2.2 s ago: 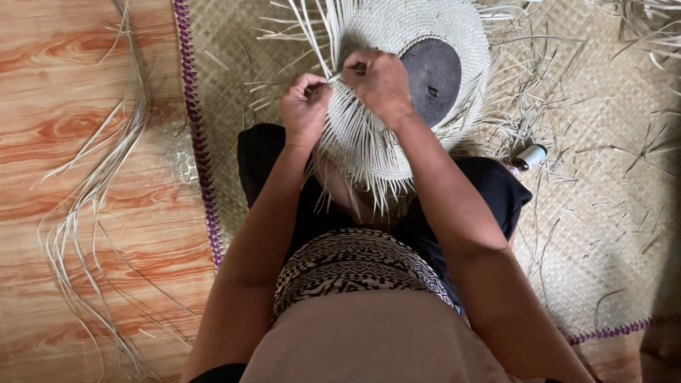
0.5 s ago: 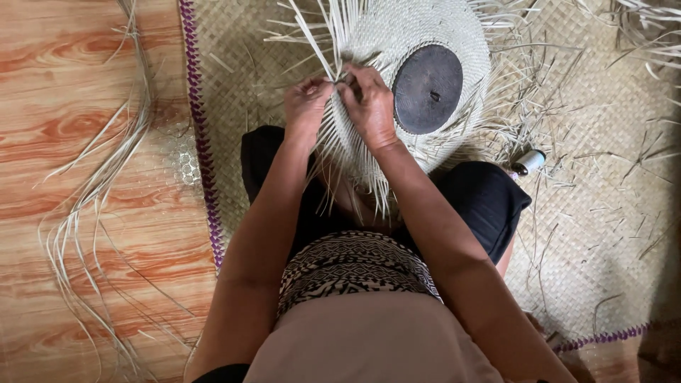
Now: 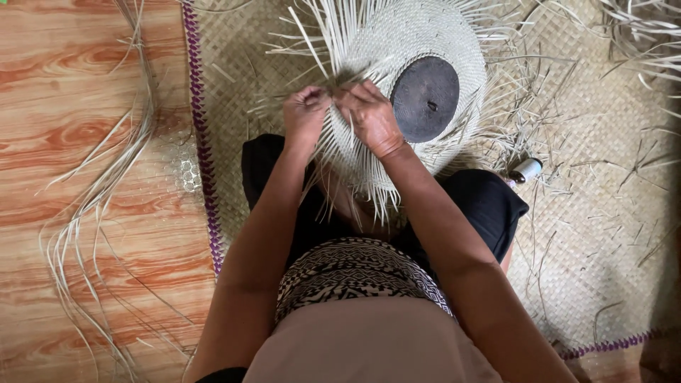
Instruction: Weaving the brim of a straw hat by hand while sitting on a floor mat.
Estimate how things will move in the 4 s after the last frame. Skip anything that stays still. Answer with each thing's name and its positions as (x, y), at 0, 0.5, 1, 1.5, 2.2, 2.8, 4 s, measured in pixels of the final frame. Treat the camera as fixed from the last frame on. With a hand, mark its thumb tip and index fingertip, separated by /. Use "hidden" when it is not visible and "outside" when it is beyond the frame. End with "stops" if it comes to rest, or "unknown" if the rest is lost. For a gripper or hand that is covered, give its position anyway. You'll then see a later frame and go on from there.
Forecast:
left hand: (330, 97)/(329, 92) (330, 101)/(333, 96) (330, 98)/(334, 95) (330, 97)/(330, 90) (334, 97)/(335, 90) (337, 97)/(336, 91) (315, 75)/(312, 74)
right hand: (336, 100)/(332, 99) (334, 102)/(329, 101) (345, 103)/(336, 102) (343, 87)/(333, 80) (341, 99)/(338, 98) (337, 57)/(334, 52) (305, 181)/(298, 177)

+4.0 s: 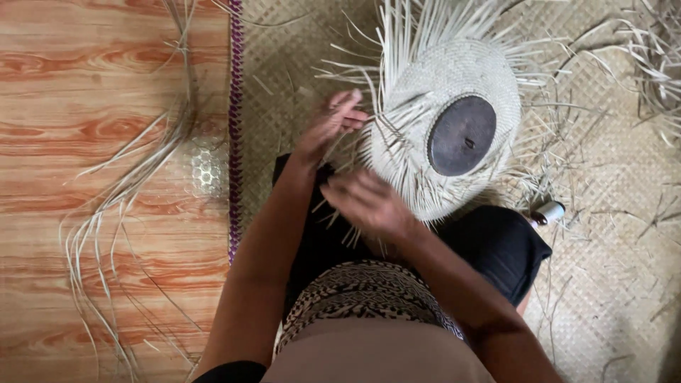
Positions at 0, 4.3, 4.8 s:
woven straw hat: (442, 128) (421, 127) (421, 127)
left hand: (356, 94)/(351, 92) (14, 247)/(14, 246) (173, 143)/(178, 143)

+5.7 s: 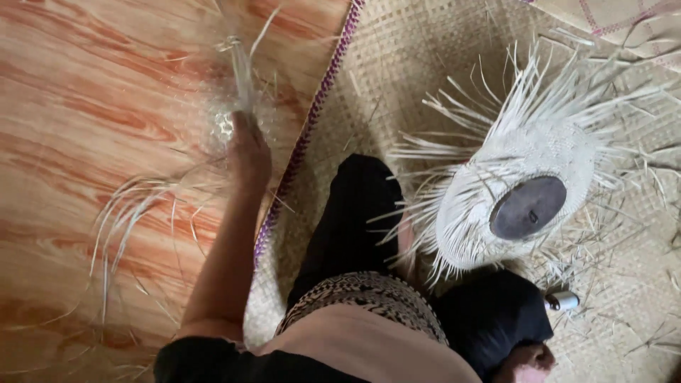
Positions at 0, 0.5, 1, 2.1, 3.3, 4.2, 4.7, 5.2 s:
bundle of long straw strands: (229, 160) (240, 310) (236, 251) stops
left hand: (256, 126)/(247, 119) (288, 258)/(279, 227) (262, 169)/(249, 164) (308, 66)/(314, 66) (483, 242)/(493, 243) (434, 149)/(435, 153) (442, 154)/(447, 155) (448, 166)/(447, 166)
right hand: (544, 350)/(541, 345) (559, 356)/(559, 346) (543, 364)/(541, 353) (528, 367)/(523, 361) (539, 296)/(539, 287) (454, 175)/(454, 169) (456, 175)/(454, 174) (470, 170)/(464, 172)

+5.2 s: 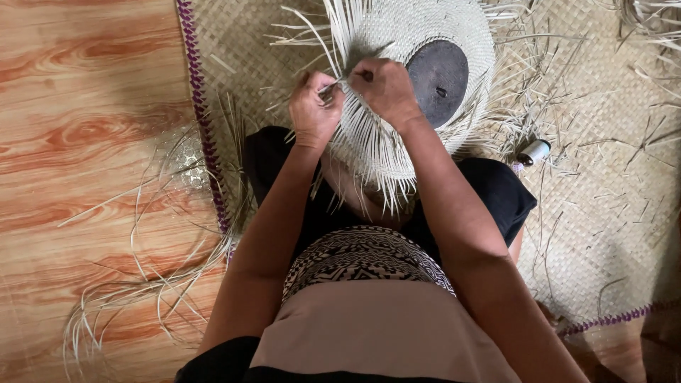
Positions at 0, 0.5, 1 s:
right hand: (355, 79)/(351, 84) (363, 64)/(362, 69) (342, 75)/(339, 69)

